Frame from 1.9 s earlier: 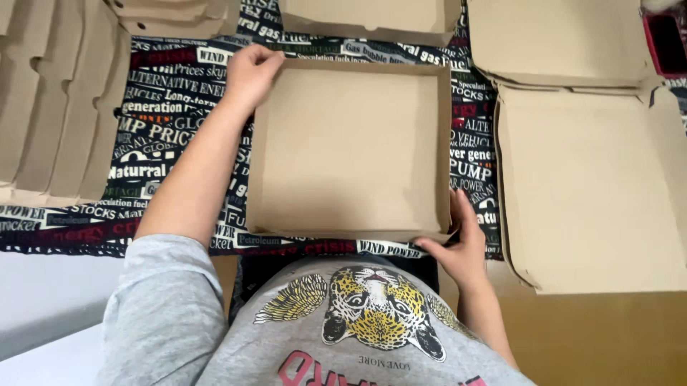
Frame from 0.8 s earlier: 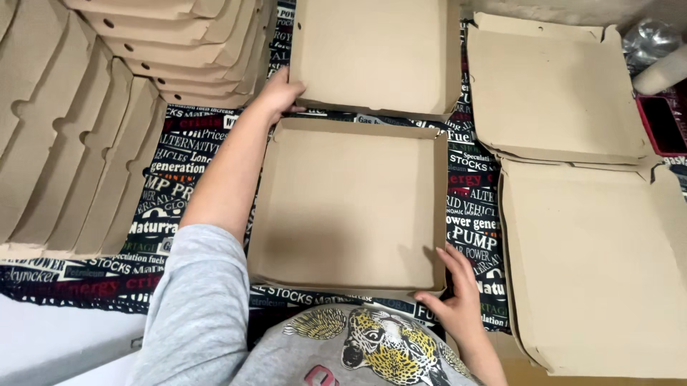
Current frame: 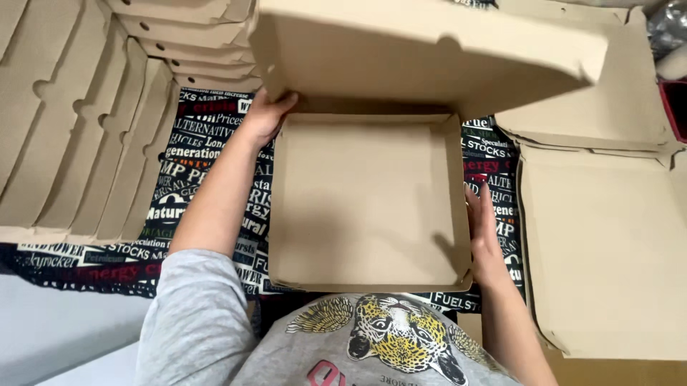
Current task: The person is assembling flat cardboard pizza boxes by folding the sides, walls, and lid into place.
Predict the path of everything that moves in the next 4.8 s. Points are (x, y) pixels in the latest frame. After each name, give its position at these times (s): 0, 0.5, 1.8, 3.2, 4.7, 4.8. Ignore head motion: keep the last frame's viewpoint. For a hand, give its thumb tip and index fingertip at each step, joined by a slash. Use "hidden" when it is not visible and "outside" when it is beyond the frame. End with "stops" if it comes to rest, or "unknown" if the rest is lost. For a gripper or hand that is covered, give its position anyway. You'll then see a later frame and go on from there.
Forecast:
cardboard pizza box base: (368, 200) (373, 274) hidden (375, 254) hidden hidden
cardboard pizza box lid: (413, 59) (367, 175) (355, 203) (371, 185) (371, 179) (370, 174)
left hand: (301, 94)/(292, 76) (280, 142)/(276, 87) (260, 312)/(244, 225) (311, 257)/(251, 191) (292, 260)/(271, 214) (288, 262)/(277, 221)
right hand: (480, 241)/(487, 185) (538, 181)/(499, 153) (443, 317)/(465, 241) (506, 258)/(489, 205) (439, 260)/(483, 221) (441, 259)/(474, 223)

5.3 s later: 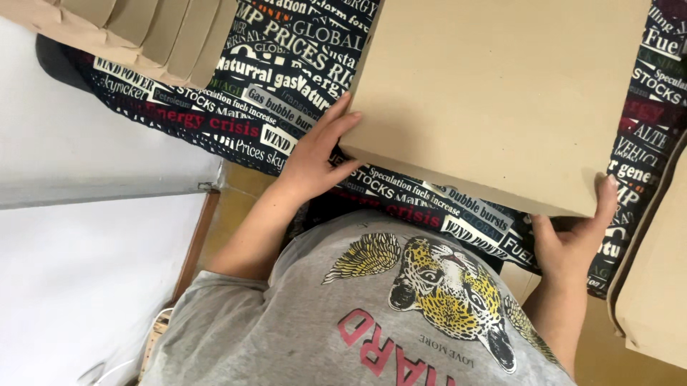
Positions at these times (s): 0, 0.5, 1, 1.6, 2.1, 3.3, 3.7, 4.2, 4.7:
cardboard pizza box lid: (496, 86) (491, 86) (492, 89) (493, 90) (494, 83) (511, 72) (490, 81) (482, 69) (479, 57)
left hand: (360, 164)/(361, 114) (352, 160)/(352, 115) (349, 156)/(348, 115) (363, 168)/(361, 127) (377, 164)/(369, 116) (375, 135)/(378, 110) (365, 129)/(358, 93) (416, 37)/outside outside
right hand: (540, 210)/(608, 180) (536, 211)/(605, 180) (537, 212)/(604, 180) (531, 206)/(611, 182) (526, 210)/(617, 195) (559, 200)/(592, 179) (548, 214)/(563, 195) (567, 146)/(578, 138) (604, 39)/(601, 40)

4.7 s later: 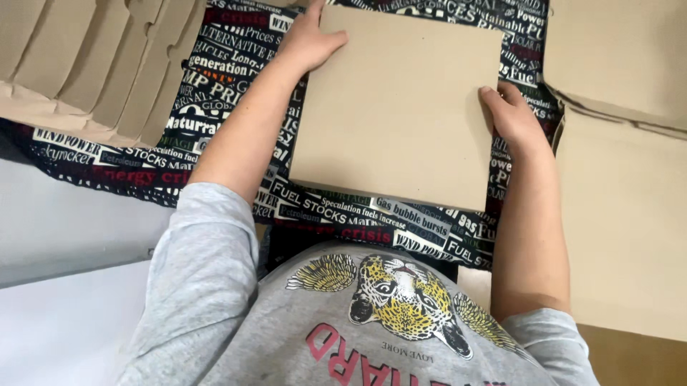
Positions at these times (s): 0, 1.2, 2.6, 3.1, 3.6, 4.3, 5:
cardboard pizza box lid: (399, 105) (393, 109) outside outside hidden hidden hidden
cardboard pizza box lid blank: (623, 54) (623, 54) (623, 54) (623, 54) (623, 54) (623, 54) (639, 29)
left hand: (344, 32)/(326, 2) (325, 70)/(329, 63) outside outside (115, 136)/(51, 146) (350, 153)/(348, 138) (569, 74)/(556, 86)
right hand: (485, 85)/(486, 85) (533, 65)/(517, 47) (510, 70)/(489, 59) (513, 76)/(489, 67) (474, 222)/(467, 190) outside (633, 111)/(656, 81)

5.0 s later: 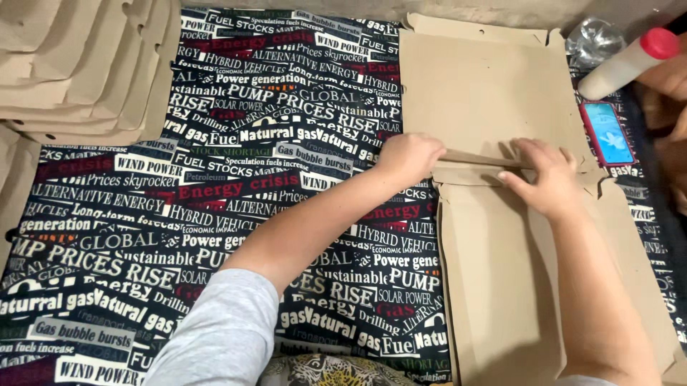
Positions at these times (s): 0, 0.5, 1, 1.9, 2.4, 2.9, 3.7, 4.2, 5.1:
cardboard pizza box lid blank: (488, 99) (320, 182) (255, 258) (245, 267) (253, 264) (262, 249) (217, 277) (245, 267) (244, 272)
left hand: (437, 152)/(430, 163) (238, 273)/(243, 263) outside/(203, 376) (172, 373)/(173, 369) (199, 383)/(185, 355) (180, 335)/(186, 330) (223, 369)/(214, 359) (311, 226)/(315, 205) (338, 185)/(342, 186)
right hand: (506, 173)/(517, 142) (396, 259)/(394, 254) (255, 377)/(253, 356) (192, 380)/(202, 371) outside/(192, 380) (349, 326)/(335, 314) outside/(259, 343) (365, 206)/(381, 191) (364, 192)/(353, 187)

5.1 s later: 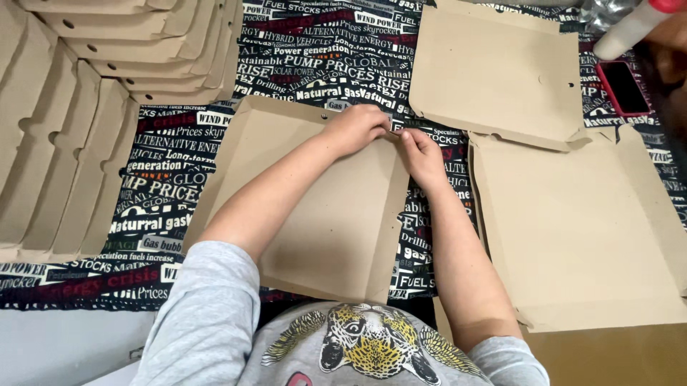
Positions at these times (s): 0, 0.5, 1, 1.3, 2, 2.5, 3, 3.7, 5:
cardboard pizza box lid blank: (306, 204) (302, 200) (325, 188) (326, 188) (321, 192) (314, 198) (303, 198) (327, 54) (299, 67)
cardboard pizza box base blank: (580, 231) (580, 231) (580, 231) (580, 231) (580, 231) (580, 231) (580, 231) (580, 231) (602, 232)
left hand: (384, 130)/(387, 130) (386, 129)/(390, 128) (277, 70)/(272, 82) (268, 83)/(266, 85) (258, 84)/(259, 85) (252, 116)/(247, 94) (263, 294)/(255, 259) (338, 117)/(335, 115) (496, 231)/(501, 224)
right hand: (407, 133)/(396, 131) (375, 145)/(384, 119) (380, 146)/(391, 121) (378, 148)/(388, 124) (375, 152)/(384, 128) (390, 146)/(389, 114) (406, 151)/(417, 116) (647, 301)/(595, 246) (646, 335)/(651, 322)

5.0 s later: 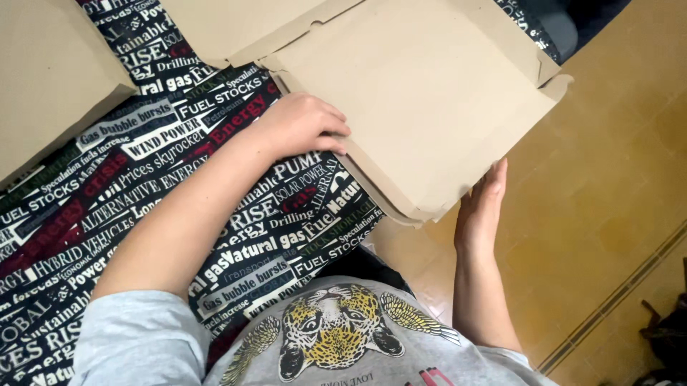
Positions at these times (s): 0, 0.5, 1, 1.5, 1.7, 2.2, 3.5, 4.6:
cardboard pizza box base blank: (419, 102) (418, 90) (291, 204) (166, 252) (158, 271) (150, 260) (149, 318) (156, 254)
left hand: (346, 151)/(348, 138) (366, 142)/(371, 141) (215, 269)/(223, 265) (189, 369)/(165, 355) outside/(139, 384) (150, 371)/(152, 367) outside (144, 367)/(135, 374)
right hand: (503, 174)/(509, 148) (526, 189)/(533, 155) (398, 264)/(397, 249) (217, 330)/(225, 314) (210, 341)/(216, 329) (206, 338)/(205, 329) (296, 306)/(283, 310) (182, 345)/(173, 333)

